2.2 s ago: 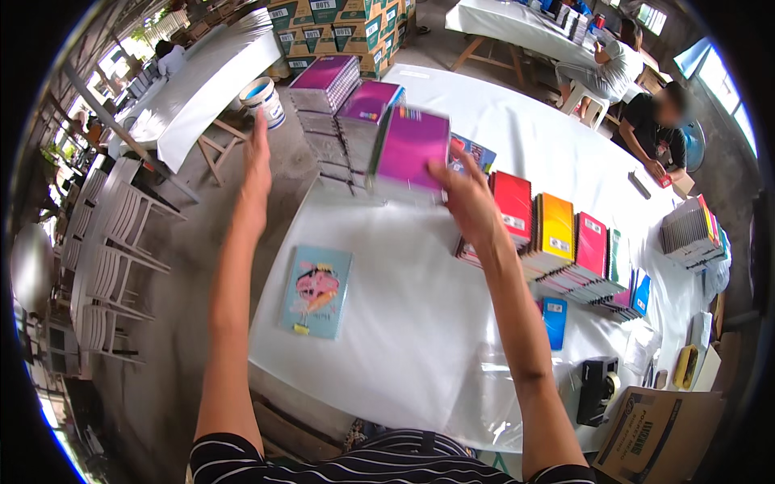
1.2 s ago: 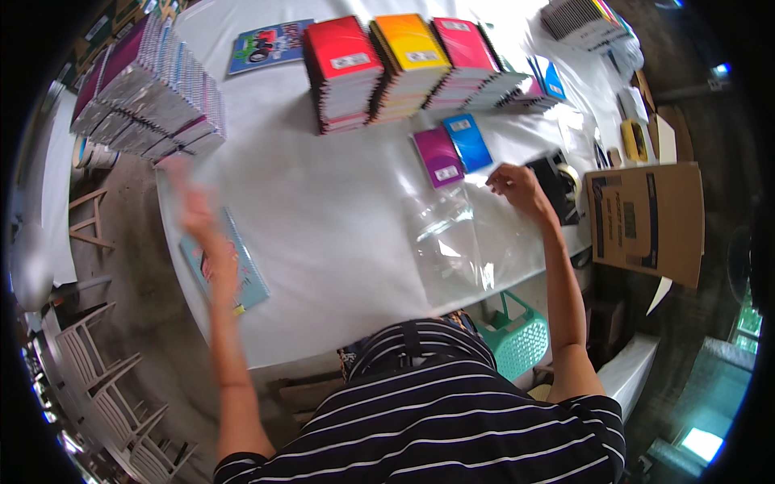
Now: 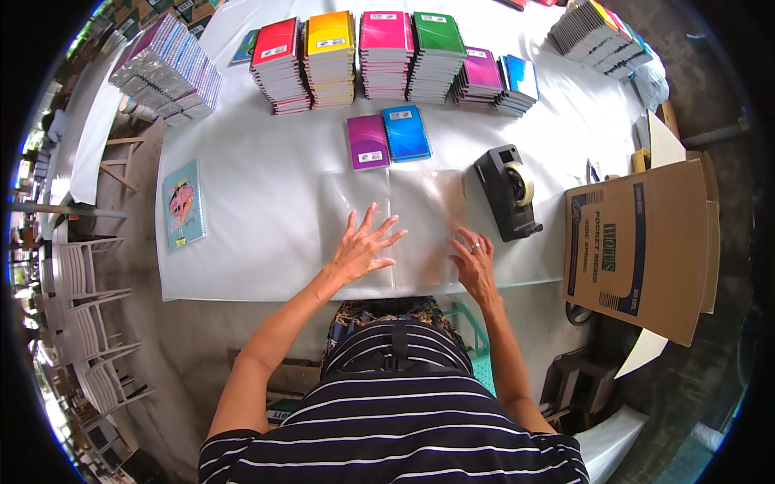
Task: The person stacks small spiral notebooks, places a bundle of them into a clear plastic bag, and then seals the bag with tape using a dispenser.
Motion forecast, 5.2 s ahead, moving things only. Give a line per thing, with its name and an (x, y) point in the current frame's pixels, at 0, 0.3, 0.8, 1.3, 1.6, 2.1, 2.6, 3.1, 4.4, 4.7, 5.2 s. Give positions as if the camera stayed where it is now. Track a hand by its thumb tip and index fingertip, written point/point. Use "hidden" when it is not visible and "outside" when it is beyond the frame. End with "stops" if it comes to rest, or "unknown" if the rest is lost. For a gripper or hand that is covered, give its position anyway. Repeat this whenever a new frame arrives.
black tape dispenser: (507, 192) (507, 192) (507, 192) (509, 190) (500, 181) (491, 179) (478, 169) stops
stack of assorted-color spiral notebooks: hidden hidden hidden hidden hidden hidden hidden hidden (393, 96) (375, 106) (389, 140)
left hand: (391, 265)/(406, 233) (391, 253)/(405, 223) (390, 273)/(408, 245) (439, 268)/(461, 239) (431, 272)/(458, 238) (431, 272)/(457, 239) (439, 287)/(457, 272) (423, 273)/(433, 250) (376, 73)/(404, 81) (357, 83)/(389, 92) (368, 118)/(386, 120)
right hand: (453, 257)/(452, 240) (413, 166)/(411, 165) (425, 229)/(433, 215) (508, 236)/(544, 226) (490, 226)/(520, 222) (468, 222)/(502, 223) (479, 234)/(516, 226) (478, 100)/(476, 84) (451, 40)/(468, 42) (465, 45)/(478, 45) (365, 81)/(347, 73)

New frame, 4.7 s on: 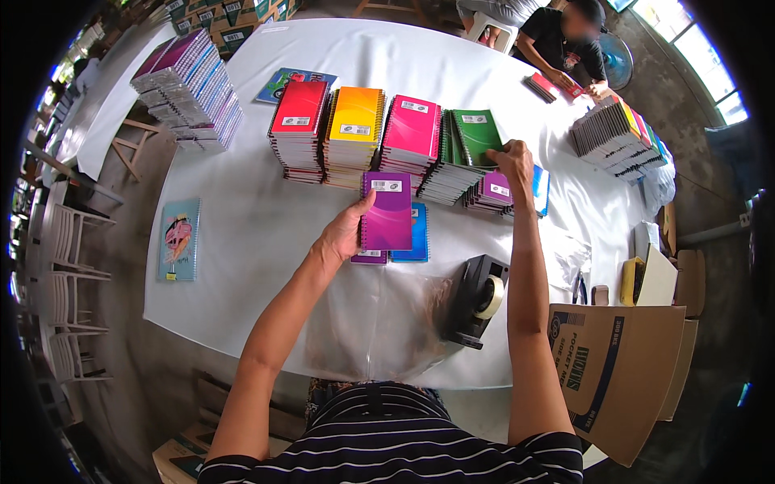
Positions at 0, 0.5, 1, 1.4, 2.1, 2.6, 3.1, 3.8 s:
stack of assorted-color spiral notebooks: (386, 212) (392, 250) (363, 242) (331, 234) (308, 223) (298, 214) (317, 250) (360, 253)
left hand: (373, 187)/(403, 196) (376, 226)/(394, 225) (348, 220)/(368, 222) (320, 220)/(333, 210) (296, 215)/(310, 206) (250, 194)/(296, 189) (265, 219)/(315, 224) (343, 240)/(363, 235)
right hand: (488, 150)/(501, 150) (382, 189)/(366, 175) (427, 162)/(411, 136) (353, 184)/(351, 164) (299, 223)/(294, 203) (306, 165)/(287, 153) (294, 210)/(288, 214) (418, 159)/(408, 146)

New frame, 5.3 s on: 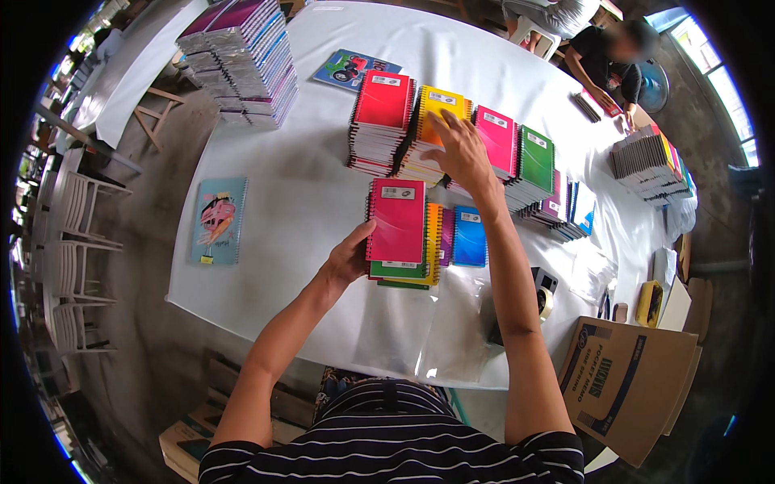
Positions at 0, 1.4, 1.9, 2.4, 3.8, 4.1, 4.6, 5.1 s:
stack of assorted-color spiral notebooks: (400, 227) (402, 241) (452, 264) (463, 313) (433, 321) (438, 324) stops
left hand: (370, 217)/(398, 220) (365, 234)/(397, 234) (427, 261)/(441, 256) (461, 342)/(454, 269) (422, 332)/(421, 293) (424, 337)/(421, 296) (443, 319)/(447, 261) (439, 333)/(455, 273)
right hand: (428, 144)/(428, 121) (514, 217)/(524, 198) (582, 223)/(585, 227) (459, 337)/(475, 292) (425, 335)/(452, 308) stops

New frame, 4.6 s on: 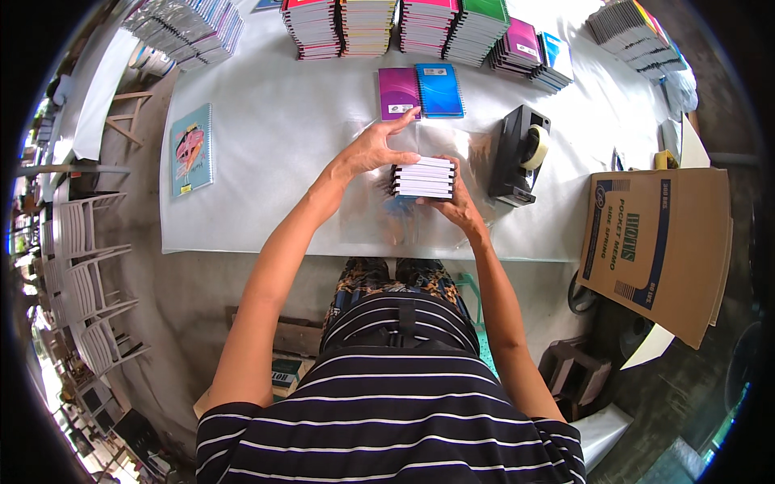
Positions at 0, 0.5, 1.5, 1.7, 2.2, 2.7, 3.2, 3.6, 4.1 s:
clear plastic wrapping sheet: (414, 208) (414, 208) (414, 208) (414, 208) (414, 208) (414, 208) (454, 198) (440, 198) (422, 189)
left hand: (421, 159)/(416, 107) (422, 179)/(426, 115) (409, 161)/(394, 146) (408, 165)/(394, 153) (397, 163)/(380, 154) (409, 179)/(393, 155) (413, 176)/(395, 152) (414, 181)/(413, 153) (416, 177)/(412, 155)
right hand: (417, 201)/(436, 159) (418, 204)/(434, 161) (428, 166)/(436, 169) (423, 171)/(435, 176) (482, 192)/(505, 194) (521, 202)/(546, 206) (492, 212)/(492, 210) (467, 206)/(468, 200) (411, 210)/(413, 201)

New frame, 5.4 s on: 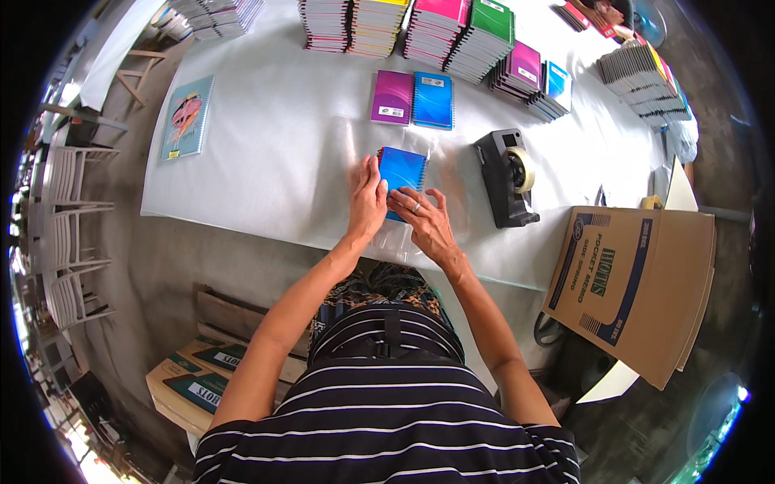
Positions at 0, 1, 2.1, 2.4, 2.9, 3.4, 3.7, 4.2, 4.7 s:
clear plastic wrapping sheet: (402, 201) (390, 194) (398, 181) (397, 181) (400, 180) (401, 182) (401, 187) (392, 194) (393, 195)
left hand: (382, 180)/(372, 157) (358, 242)/(383, 219) (394, 171)/(413, 180) (397, 173)/(418, 179) (396, 176)/(417, 179) (400, 175)/(425, 177) (398, 177)/(446, 159) (397, 167)/(454, 142) (391, 174)/(452, 139)
right hand: (415, 219)/(392, 202) (377, 198)/(386, 196) (423, 221)/(403, 198) (419, 227)/(393, 196) (427, 225)/(399, 193) (429, 227)/(400, 194) (425, 220)/(401, 192) (527, 212)/(526, 215) (518, 239)/(526, 241)

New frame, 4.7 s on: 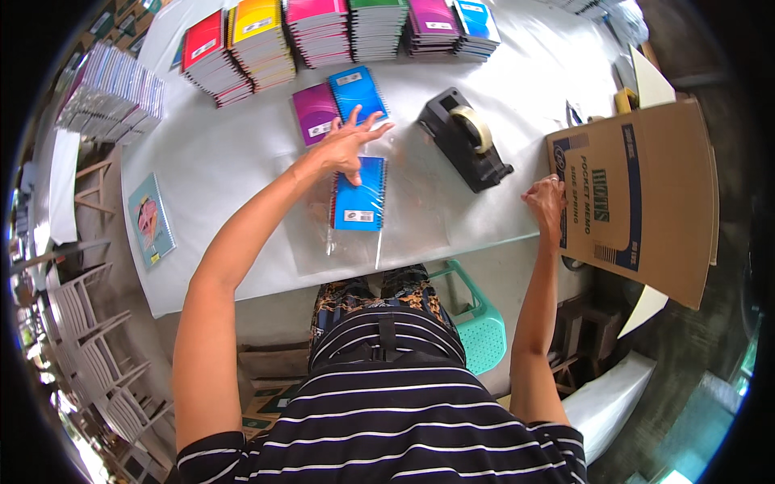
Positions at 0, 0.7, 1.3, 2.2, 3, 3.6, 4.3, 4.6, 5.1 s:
clear plastic wrapping sheet: (357, 208) (365, 210) (364, 195) (370, 194) (365, 185) (366, 187) stops
left hand: (350, 185)/(392, 125) (366, 184)/(404, 128) (349, 208)/(341, 174) (345, 221)/(348, 196) (362, 190)/(370, 166) (356, 189)/(376, 172) (341, 207)/(372, 179) stops
right hand: (502, 192)/(511, 189) (362, 199)/(391, 188) (367, 213)/(400, 164) (384, 229)/(389, 196) (379, 184)/(384, 172) (379, 189)/(375, 178) (506, 163)/(509, 163) (510, 165)/(506, 168) (461, 193)/(453, 197)

